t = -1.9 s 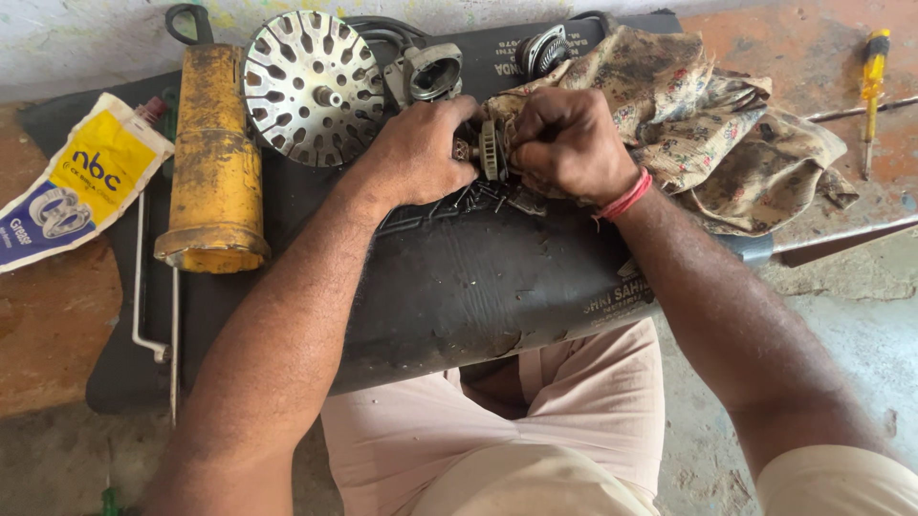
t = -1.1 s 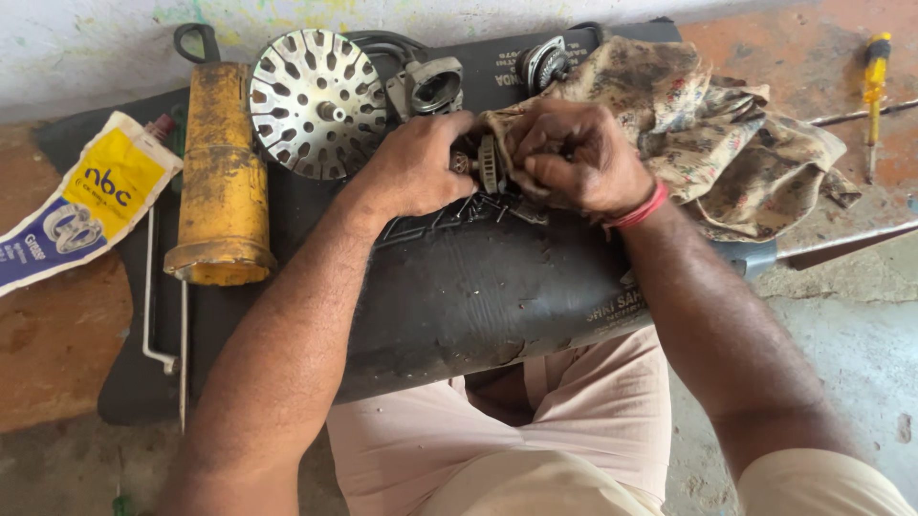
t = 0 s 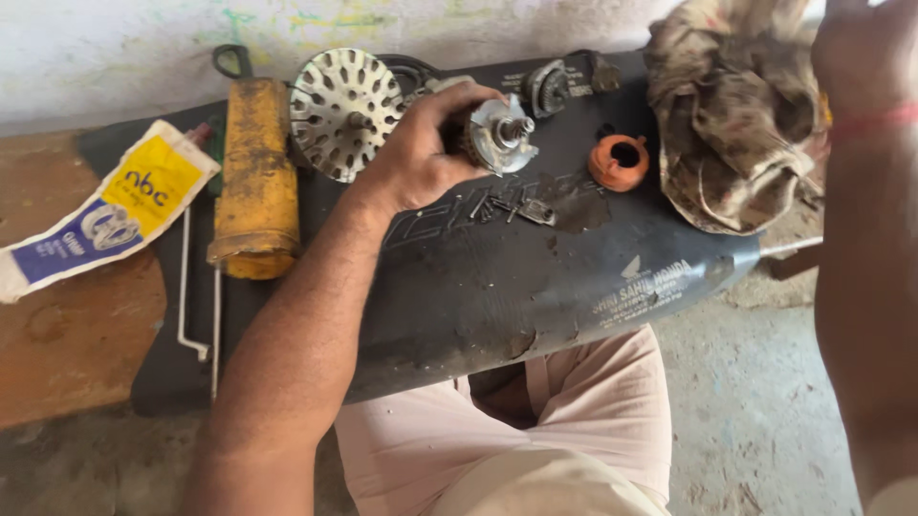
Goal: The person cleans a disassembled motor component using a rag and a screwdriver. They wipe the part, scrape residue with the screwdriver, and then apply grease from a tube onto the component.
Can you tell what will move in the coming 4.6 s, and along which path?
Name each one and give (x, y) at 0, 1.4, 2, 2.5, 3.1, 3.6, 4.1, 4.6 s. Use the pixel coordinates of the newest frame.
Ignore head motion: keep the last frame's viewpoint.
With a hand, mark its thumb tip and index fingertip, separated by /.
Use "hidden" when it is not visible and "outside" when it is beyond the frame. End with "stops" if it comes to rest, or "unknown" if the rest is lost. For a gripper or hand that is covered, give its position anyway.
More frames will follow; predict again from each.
motor armature with fan: (495, 135) (725, 73) stops
grey metal gear housing: (438, 86) (447, 102) (445, 90) (451, 91) (458, 92) (458, 93) (470, 107) (470, 111)
bevel gear spindle assembly: (545, 87) (545, 87) (524, 25) (461, 77) (535, 28) (527, 35) (501, 75) (488, 85)
left hand: (502, 171)/(509, 109) (441, 85)/(434, 55) (474, 86)/(449, 42) (486, 108)/(445, 40) (453, 80)/(444, 21) (458, 80)/(441, 66) (459, 63)/(460, 64) (463, 69)/(460, 65)

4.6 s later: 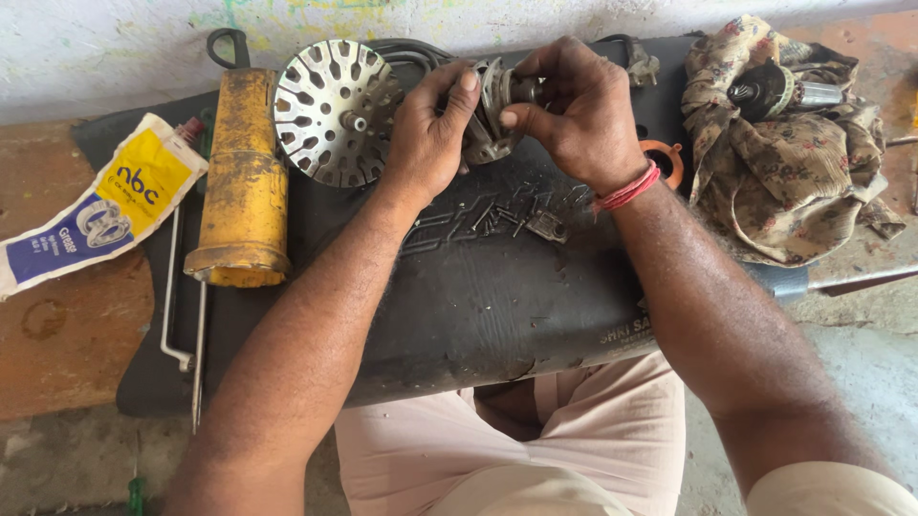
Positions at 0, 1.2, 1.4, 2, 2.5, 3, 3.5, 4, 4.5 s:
left hand: (472, 78)/(473, 67) (513, 151)/(490, 66) (511, 148)/(486, 66) stops
right hand: (502, 114)/(523, 70) (516, 109)/(536, 90) (513, 119)/(514, 85) (533, 98)/(549, 46) (517, 116)/(529, 75) (515, 116)/(526, 75) (579, 41)/(571, 49) (515, 121)/(514, 73) (617, 27)/(583, 41)

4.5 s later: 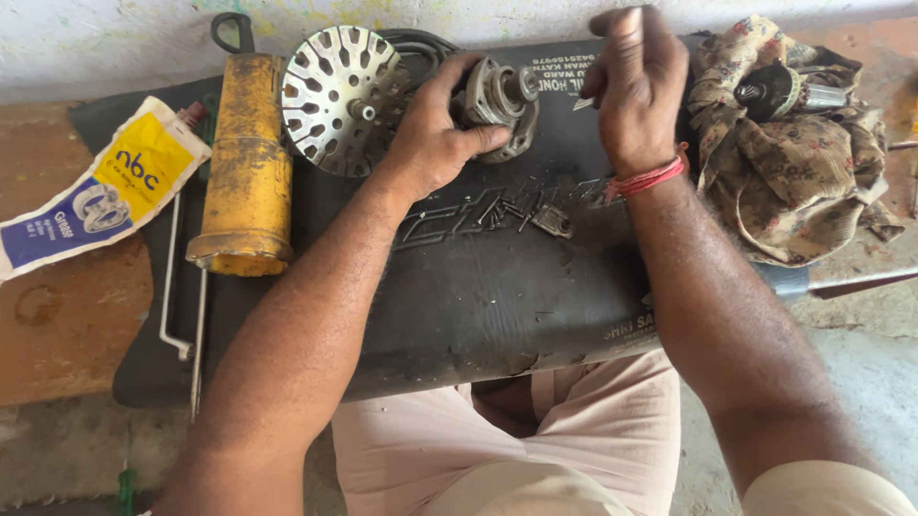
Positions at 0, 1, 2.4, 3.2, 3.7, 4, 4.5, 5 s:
grey metal gear housing: (492, 118) (491, 113) (472, 89) stops
bevel gear spindle assembly: (498, 92) (544, 70) (545, 121) (526, 138) (526, 153) (524, 155) (522, 152) (522, 147)
yellow-handled screwdriver: outside outside outside outside outside (710, 139) (684, 162) (681, 181)
left hand: (513, 137)/(493, 61) (511, 145)/(487, 68) (560, 163)/(537, 69) (535, 173)/(545, 93) (535, 190)/(543, 127) (543, 194)/(540, 127) (531, 188)/(537, 125) (534, 186)/(537, 122)
right hand: (632, 22)/(594, 35) (568, 55)/(566, 41) (549, 89)/(530, 86) (894, 141)/outside (881, 96)/(883, 102) (608, 127)/(613, 124) (573, 149)/(573, 149) (568, 162)/(572, 166)

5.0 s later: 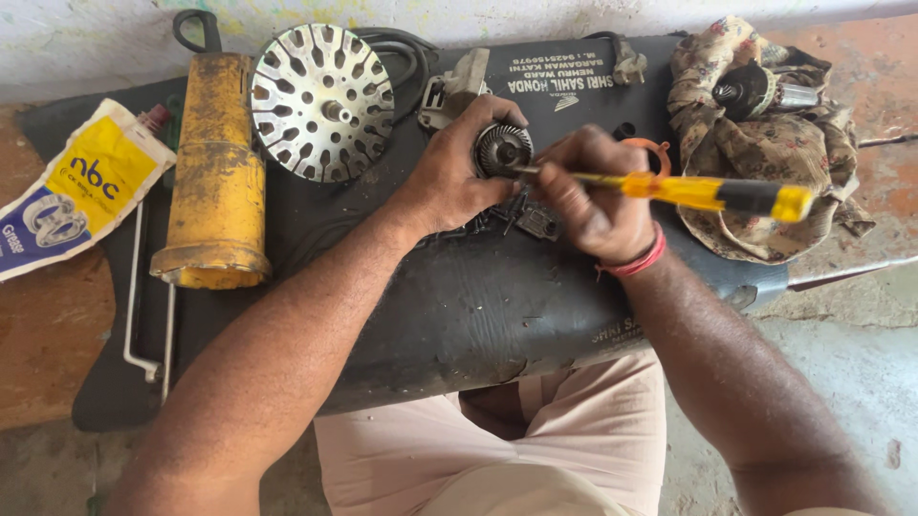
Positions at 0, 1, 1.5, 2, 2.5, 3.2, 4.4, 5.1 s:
yellow-handled screwdriver: (671, 188) (675, 178) (692, 170) (673, 186) (676, 189) (682, 188) (678, 169) (680, 176)
right hand: (551, 166)/(555, 170) (559, 156)/(556, 159) (566, 148)/(569, 154) (561, 158)/(563, 163) (557, 159)/(560, 165) (570, 152)/(574, 158) (552, 159)/(549, 152) (550, 152)/(557, 155)

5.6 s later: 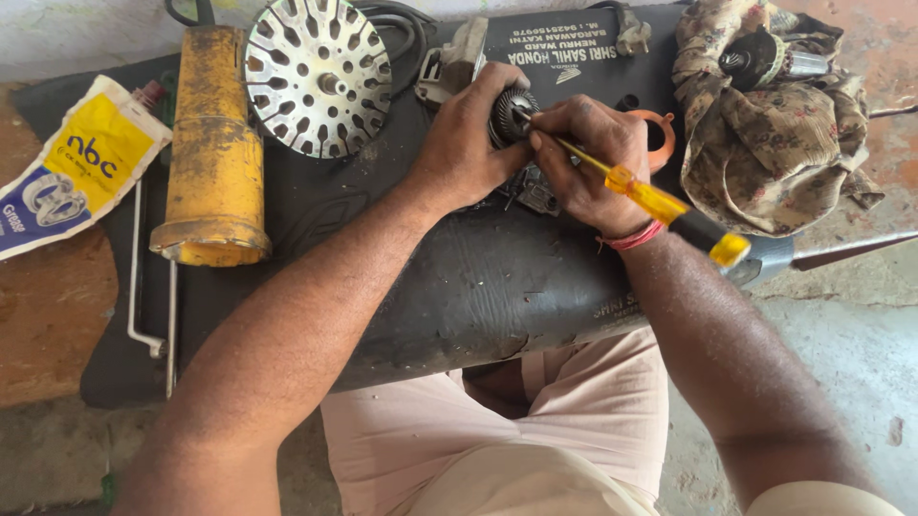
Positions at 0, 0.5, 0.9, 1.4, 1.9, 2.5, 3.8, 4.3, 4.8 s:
yellow-handled screwdriver: (638, 192) (648, 198) (661, 182) (706, 104) (687, 126) (672, 170) (695, 84) (732, 109) (798, 297)
left hand: (544, 144)/(523, 89) (541, 144)/(521, 89) (542, 140)/(520, 88) (534, 161)/(526, 95) (531, 166)/(531, 102) (531, 157)/(526, 98) (533, 165)/(533, 103) stops
right hand: (538, 138)/(545, 129) (538, 145)/(545, 135) (542, 140)/(548, 130) (566, 115)/(568, 120) (552, 130)/(551, 122) (546, 134)/(551, 124) (546, 120)/(554, 130) (593, 95)/(586, 105) (702, 209)/(707, 205)

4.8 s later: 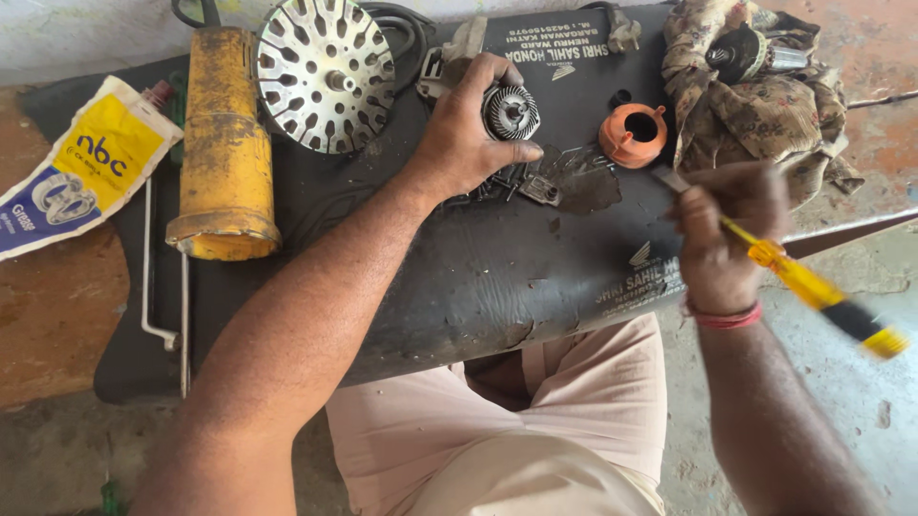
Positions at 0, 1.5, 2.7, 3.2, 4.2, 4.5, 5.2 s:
yellow-handled screwdriver: (786, 269) (678, 102) (676, 88) (672, 111) (744, 324) (836, 342) (702, 21)
left hand: (539, 156)/(512, 85) (534, 161)/(522, 91) (533, 156)/(525, 89) (536, 153)/(522, 86) (508, 150)/(517, 87) (505, 150)/(517, 86) (537, 149)/(514, 82)
right hand: (694, 191)/(698, 188) (560, 102)/(572, 101) (565, 103)/(572, 99) (555, 106)/(565, 104) (729, 243)/(741, 244) (735, 271)/(733, 267) (582, 37)/(579, 57)

